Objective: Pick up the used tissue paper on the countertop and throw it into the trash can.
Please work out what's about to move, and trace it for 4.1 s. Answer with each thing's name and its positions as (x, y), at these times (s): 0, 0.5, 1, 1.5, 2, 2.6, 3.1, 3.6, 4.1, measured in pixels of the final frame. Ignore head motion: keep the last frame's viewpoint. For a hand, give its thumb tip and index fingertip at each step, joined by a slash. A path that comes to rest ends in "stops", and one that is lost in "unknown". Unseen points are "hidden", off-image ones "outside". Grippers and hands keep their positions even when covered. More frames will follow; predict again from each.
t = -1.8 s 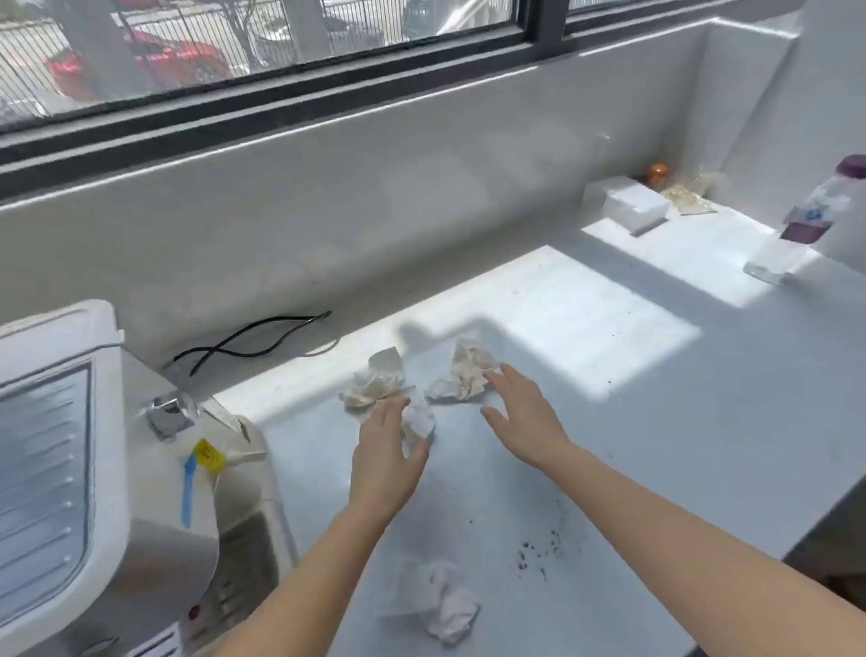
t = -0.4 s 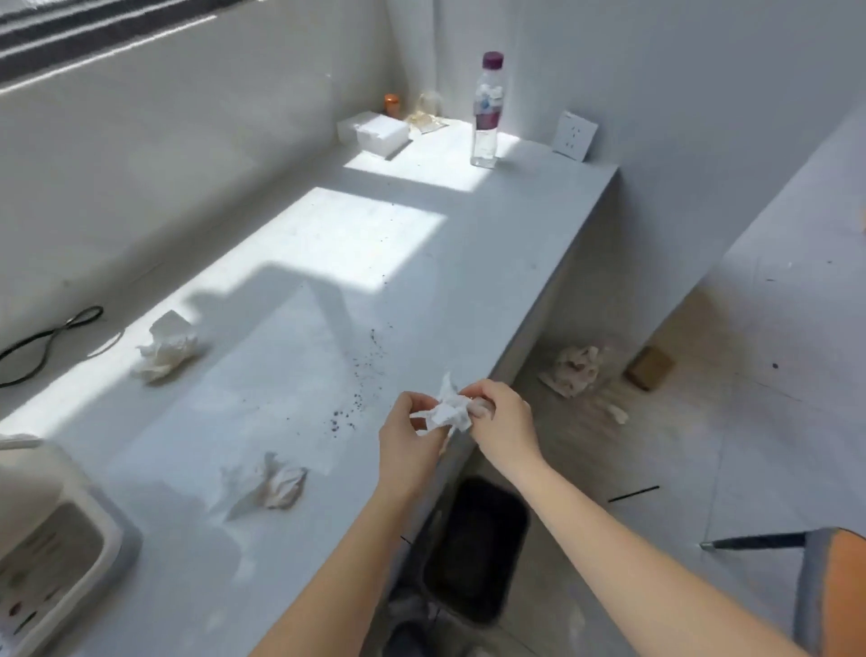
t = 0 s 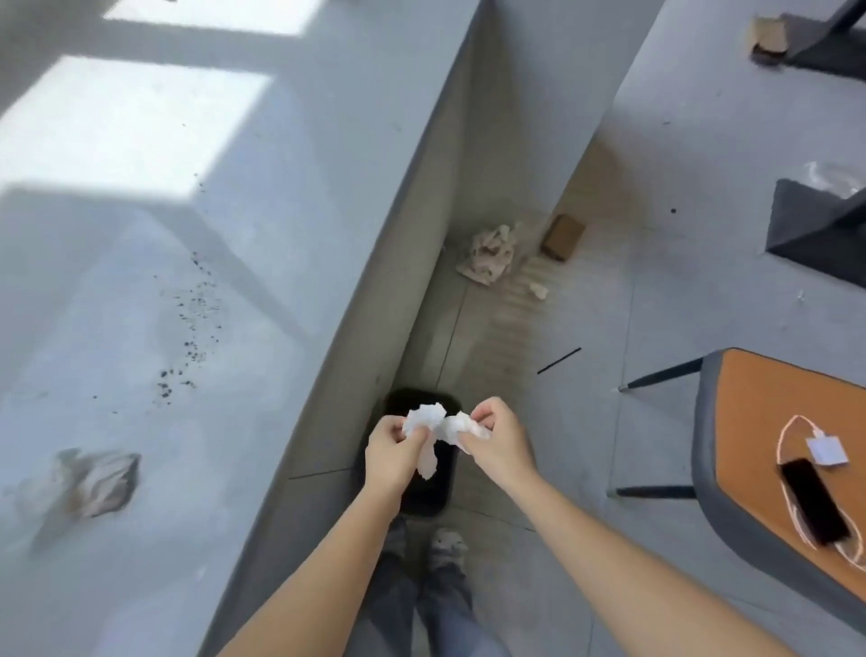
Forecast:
small crumpled white tissue: (425, 432) (392, 465) (398, 463) (403, 461) stops
crumpled stained tissue: (463, 428) (439, 465) (418, 426) stops
crumpled used tissue: (92, 485) (92, 485) (92, 485) (92, 485) (92, 485) (92, 485) (85, 464) (75, 471) outside
left hand: (424, 431)/(419, 431) (393, 445)/(393, 452) (400, 444)/(385, 440) (400, 404)/(370, 368) (193, 473)/(108, 412) (65, 518)/(9, 503) (92, 489)/(66, 480) (63, 482)/(54, 475) outside
right hand: (459, 433)/(470, 424) (431, 459)/(443, 448) (444, 428)/(450, 423) (427, 367)/(439, 330) (162, 376)/(135, 288) outside outside outside outside/(26, 348)

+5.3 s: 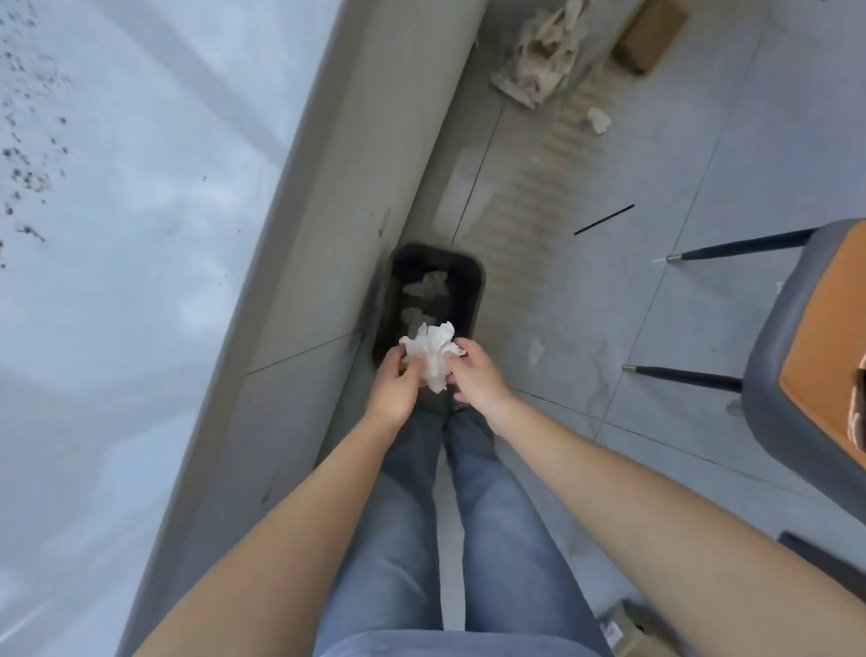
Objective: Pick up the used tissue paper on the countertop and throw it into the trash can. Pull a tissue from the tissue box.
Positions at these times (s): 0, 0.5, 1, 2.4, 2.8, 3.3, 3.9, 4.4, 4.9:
crumpled used tissue: (441, 347) (427, 321) hidden hidden hidden hidden hidden hidden hidden
crumpled used tissue: (424, 356) (400, 323) hidden hidden hidden hidden hidden hidden hidden
left hand: (425, 352)/(431, 351) (427, 346)/(403, 318) (421, 283)/(367, 167) unknown
right hand: (447, 353)/(448, 341) (448, 332)/(461, 314) (425, 233)/(435, 140) unknown

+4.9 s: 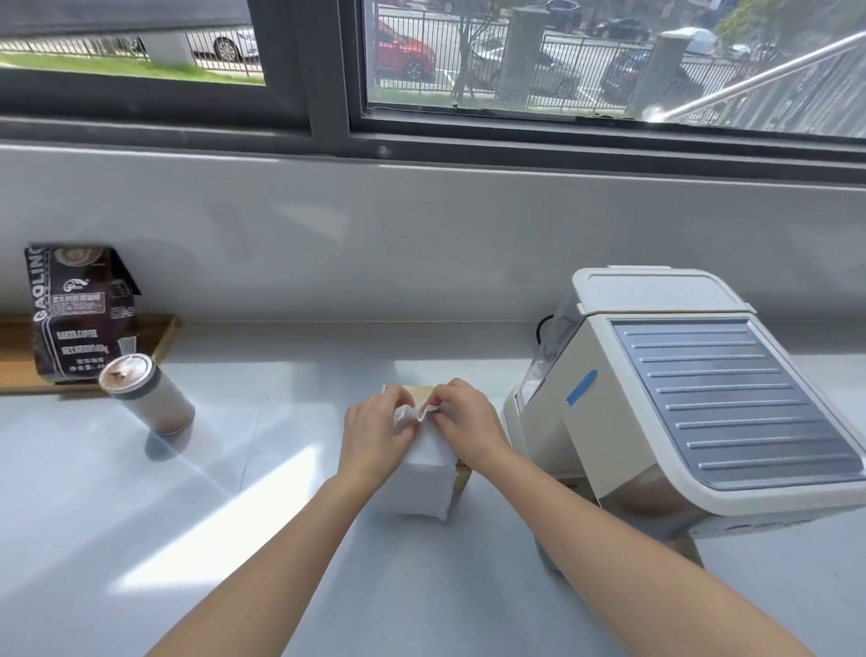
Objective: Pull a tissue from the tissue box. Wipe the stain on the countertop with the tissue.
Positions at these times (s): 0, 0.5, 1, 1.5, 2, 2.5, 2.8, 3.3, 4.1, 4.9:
flat white tissue sheets: (419, 467) (424, 360) (401, 487) (417, 470) (430, 437) (467, 396) (581, 467) outside outside outside
left hand: (410, 420)/(411, 410) (426, 319)/(426, 314) (415, 430)/(414, 432) (406, 417)/(408, 415) (418, 388)/(412, 387) (450, 343)/(445, 329) (594, 444)/(601, 361) outside outside outside/(788, 622)
right hand: (437, 413)/(426, 414) (456, 318)/(446, 294) (448, 421)/(435, 421) (443, 414)/(427, 415) (432, 375)/(425, 372) (492, 322)/(480, 321) (619, 379)/(631, 358) outside outside outside

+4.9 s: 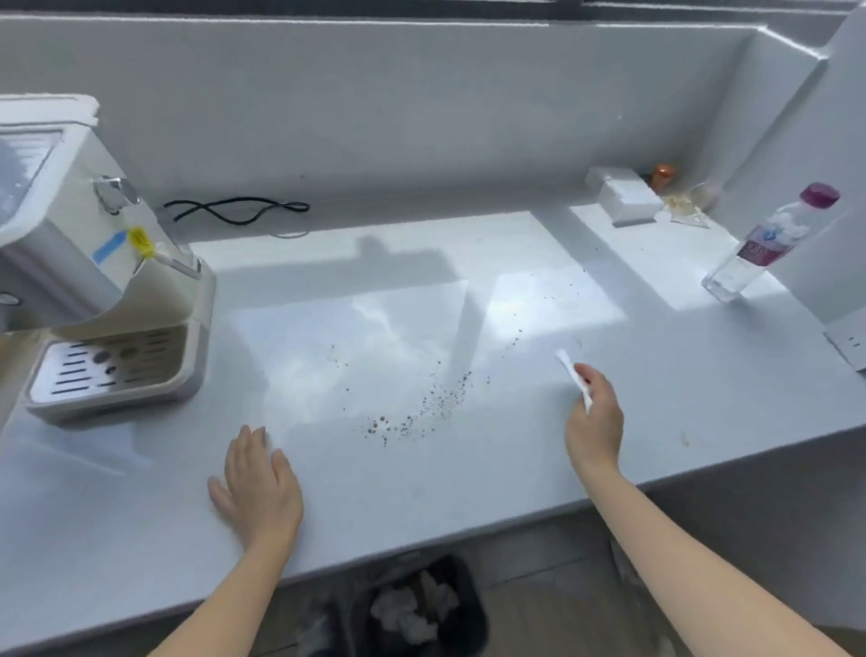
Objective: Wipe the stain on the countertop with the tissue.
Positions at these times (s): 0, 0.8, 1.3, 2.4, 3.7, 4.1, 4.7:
flat white tissue sheets: (574, 378) (452, 372) (409, 441) (438, 314) (420, 316) (300, 343) (342, 469)
left hand: (273, 455)/(263, 430) (285, 453)/(264, 426) (285, 453)/(263, 425) (293, 450)/(265, 424) (283, 451)/(263, 422) (274, 453)/(258, 420) (267, 453)/(261, 425)
right hand: (583, 399)/(574, 368) (443, 393)/(431, 367) (403, 467)/(380, 440) (436, 318)/(427, 309) (421, 324)/(411, 313) (313, 342)/(294, 350) (362, 450)/(339, 476)

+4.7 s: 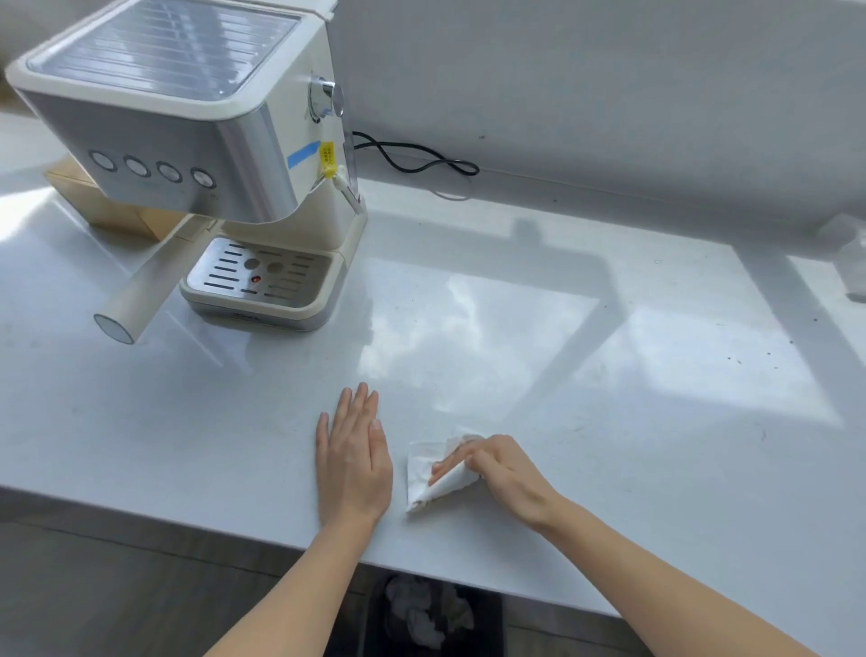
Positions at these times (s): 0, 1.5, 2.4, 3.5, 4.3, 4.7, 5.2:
flat white tissue sheets: (441, 470) (405, 394) (426, 446) (490, 443) (426, 451) (359, 453) (558, 521)
left hand: (371, 420)/(371, 386) (366, 419)/(346, 376) (426, 499)/(455, 450) (523, 451)/(525, 406) (456, 447)/(443, 416) (365, 438)/(364, 419) (545, 486)/(572, 473)
right hand: (469, 459)/(435, 476) (394, 412)/(368, 393) (639, 474)/(645, 430) stops

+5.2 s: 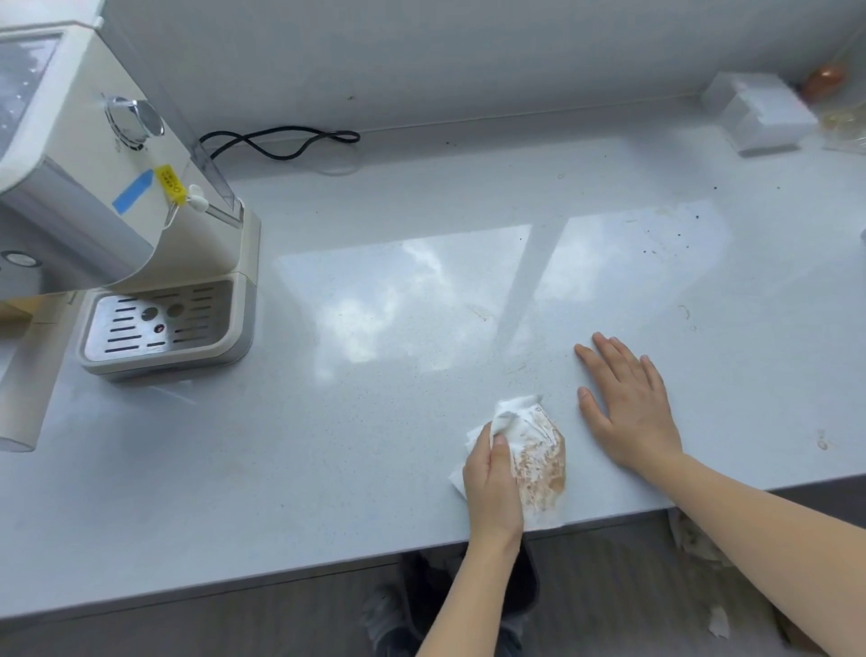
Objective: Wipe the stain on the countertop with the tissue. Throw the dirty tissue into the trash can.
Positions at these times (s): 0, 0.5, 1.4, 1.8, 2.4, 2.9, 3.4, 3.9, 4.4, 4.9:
flat white tissue sheets: (518, 461) (374, 476) (382, 464) (281, 486) (371, 335) (504, 299) (510, 406) (519, 481) (513, 486) (527, 489)
left hand: (499, 433)/(519, 414) (344, 449)/(366, 444) (430, 459)/(375, 417) (329, 468)/(273, 444) (413, 327)/(375, 297) (534, 335)/(537, 285) (540, 463)/(551, 395) (565, 522)/(561, 455) (527, 494)/(532, 460) (511, 530)/(512, 474)
right hand: (586, 389)/(582, 346) (585, 390)/(582, 346) (586, 389)/(582, 346) (586, 390)/(582, 346) (586, 388)/(582, 344) (586, 387)/(583, 343) (587, 385)/(583, 344) (582, 385)/(572, 354) (527, 521)/(528, 451) (537, 536)/(510, 487)

